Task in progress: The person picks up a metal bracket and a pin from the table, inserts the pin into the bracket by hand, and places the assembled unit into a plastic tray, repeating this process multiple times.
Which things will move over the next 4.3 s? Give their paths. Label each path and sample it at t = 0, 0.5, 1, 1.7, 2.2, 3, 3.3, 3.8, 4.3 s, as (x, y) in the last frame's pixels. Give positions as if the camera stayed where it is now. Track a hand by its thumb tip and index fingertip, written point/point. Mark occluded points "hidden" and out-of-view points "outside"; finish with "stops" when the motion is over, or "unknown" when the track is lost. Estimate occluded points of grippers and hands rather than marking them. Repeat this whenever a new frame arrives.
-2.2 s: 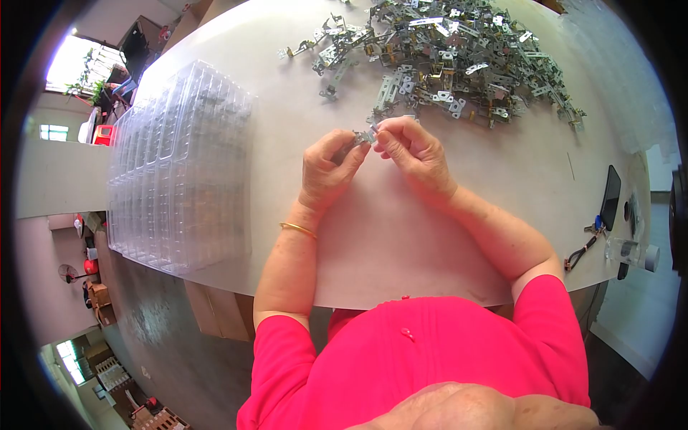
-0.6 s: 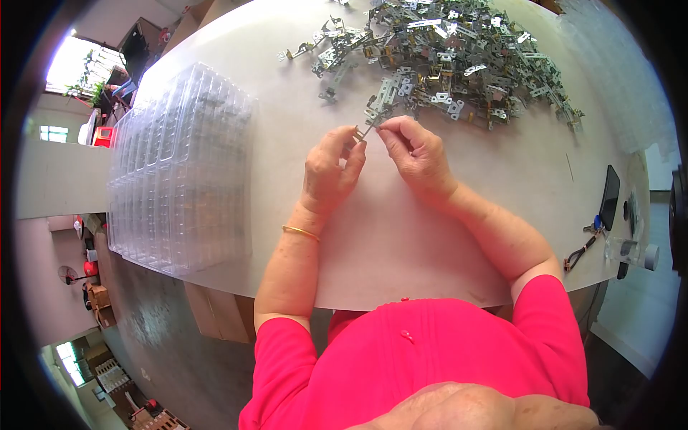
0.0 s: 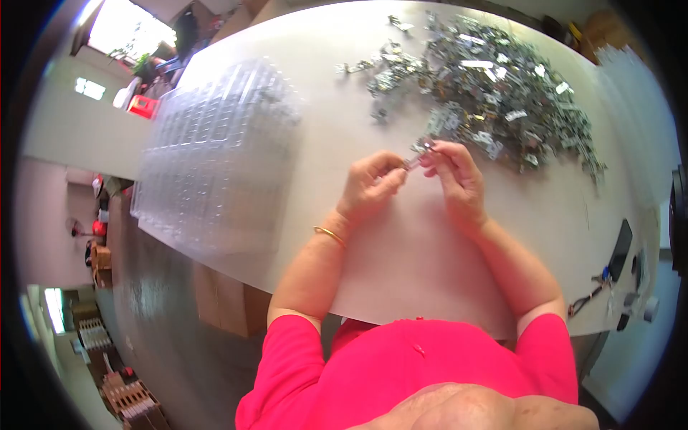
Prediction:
slotted metal bracket: (415, 160) (414, 164) (393, 143) (133, 138) (138, 121) (158, 115) (157, 116) hidden hidden
thin metal pin: (426, 147) (432, 150) (438, 152) (410, 167) (410, 170) (406, 174) (407, 175) (400, 178) (394, 188)
left hand: (401, 173)/(404, 168) (409, 176)/(406, 162) (392, 158)/(384, 148) (131, 168)/(132, 160) (137, 129)/(136, 131) (156, 124)/(152, 125) (155, 126)/(152, 125) (137, 113)/(136, 114) (343, 138)/(345, 128)
right hand: (435, 158)/(432, 150) (440, 153)/(434, 149) (440, 162)/(437, 155) (417, 173)/(414, 172) (416, 174)/(413, 174) (414, 179)/(411, 177) (414, 179)/(411, 177) (408, 184)/(408, 182) (405, 194)/(405, 189)

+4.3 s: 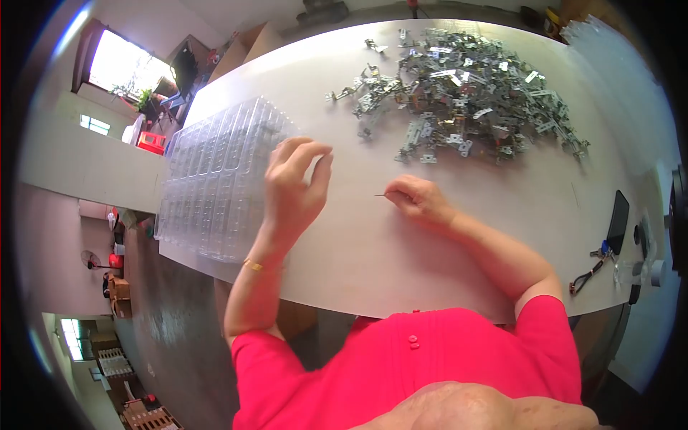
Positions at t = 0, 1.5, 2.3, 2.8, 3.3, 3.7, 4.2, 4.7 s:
slotted metal bracket: (341, 95) (341, 95) (344, 98) (417, 112) (420, 104) (408, 141) (406, 164) (411, 173)
thin metal pin: (380, 195) (398, 213) (401, 216) (404, 219) (405, 220) (431, 168) (423, 161) (419, 174)
left hand: (325, 157)/(325, 149) (397, 144)/(389, 142) (344, 111)/(342, 100) (415, 115)/(423, 111) (427, 110)/(425, 102) (405, 144)/(410, 135) (402, 167)/(407, 162) (409, 178)/(407, 174)
right hand: (390, 198)/(389, 194) (412, 211)/(406, 208) (414, 214)/(412, 213) (419, 217)/(415, 216) (419, 217)/(416, 215) (437, 173)/(433, 170) (432, 172)/(429, 170) (425, 180)/(422, 175)

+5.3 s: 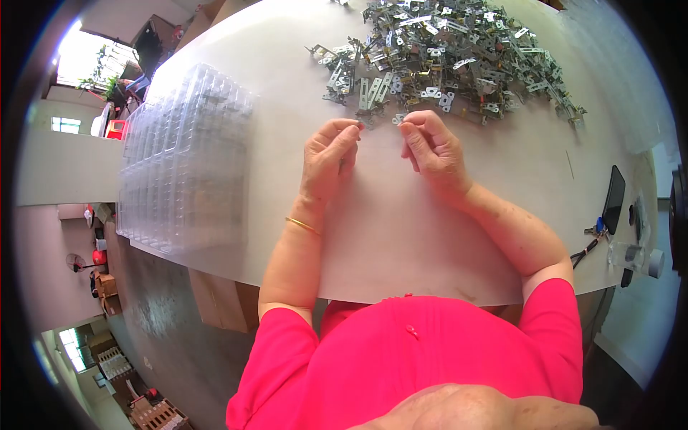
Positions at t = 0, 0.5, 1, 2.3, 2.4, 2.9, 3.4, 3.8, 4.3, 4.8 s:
slotted metal bracket: (360, 126) (360, 127) (375, 132) (365, 134) (365, 131) (364, 135) (365, 129) (372, 140) (363, 126) (364, 126)
thin metal pin: (399, 125) (384, 128) (383, 130) (393, 127) (393, 127) (382, 134) (381, 133) (380, 135) (389, 122) (385, 129)
left hand: (354, 129)/(361, 129) (353, 128)/(361, 129) (358, 133)/(365, 133) (342, 129)/(367, 118) (347, 132)/(368, 115) (360, 133)/(372, 142) (363, 135)/(367, 139) (375, 145)/(372, 144) (357, 129)/(367, 140) (356, 129)/(366, 143)
right hand: (402, 131)/(402, 132) (391, 139)/(389, 136) (395, 140)/(387, 132) (401, 134)/(399, 128) (403, 132)/(398, 126) (390, 146)/(388, 143) (391, 143)/(390, 138) (389, 146)/(389, 138) (397, 133)/(395, 135) (393, 138)/(393, 141)

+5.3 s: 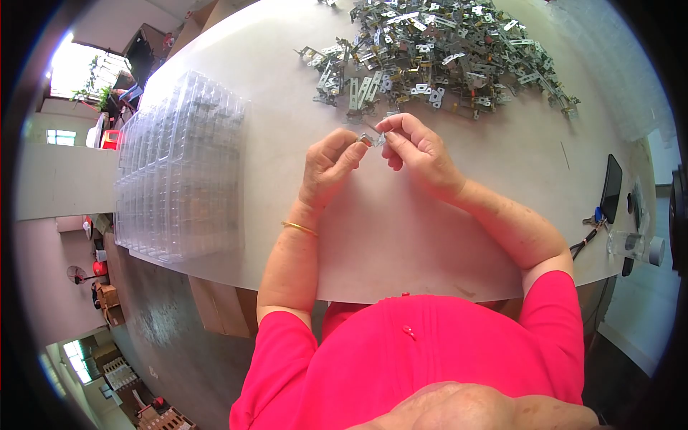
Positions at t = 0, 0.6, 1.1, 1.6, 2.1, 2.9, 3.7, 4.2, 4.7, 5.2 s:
slotted metal bracket: (370, 140) (371, 139) (378, 134) (365, 130) (361, 124) (374, 139) (153, 141) (93, 212) (115, 203) (120, 202)
thin metal pin: (372, 127) (377, 124) (385, 113) (372, 133) (379, 122) (386, 121) (376, 139) stops
left hand: (362, 144)/(364, 150) (373, 151)/(364, 146) (364, 150)/(372, 145) (366, 142)/(361, 128) (362, 141)/(357, 131) (375, 155)/(366, 142) (162, 186)/(154, 179) (96, 220)/(98, 221) (114, 210)/(114, 212) (119, 208)/(119, 212)
right hand: (389, 135)/(380, 136) (386, 133)/(379, 129) (395, 120)/(390, 115) (384, 141)/(386, 138) (388, 134)/(391, 133) (393, 123)/(388, 121) (384, 144)/(380, 142) stops

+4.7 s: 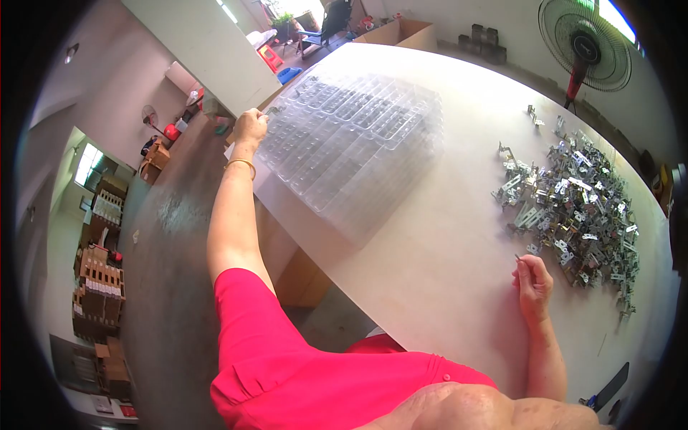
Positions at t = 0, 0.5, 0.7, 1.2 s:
left hand: (266, 116)/(262, 117) (270, 119)/(266, 121) (269, 119)/(266, 120) (322, 93)/(323, 88)

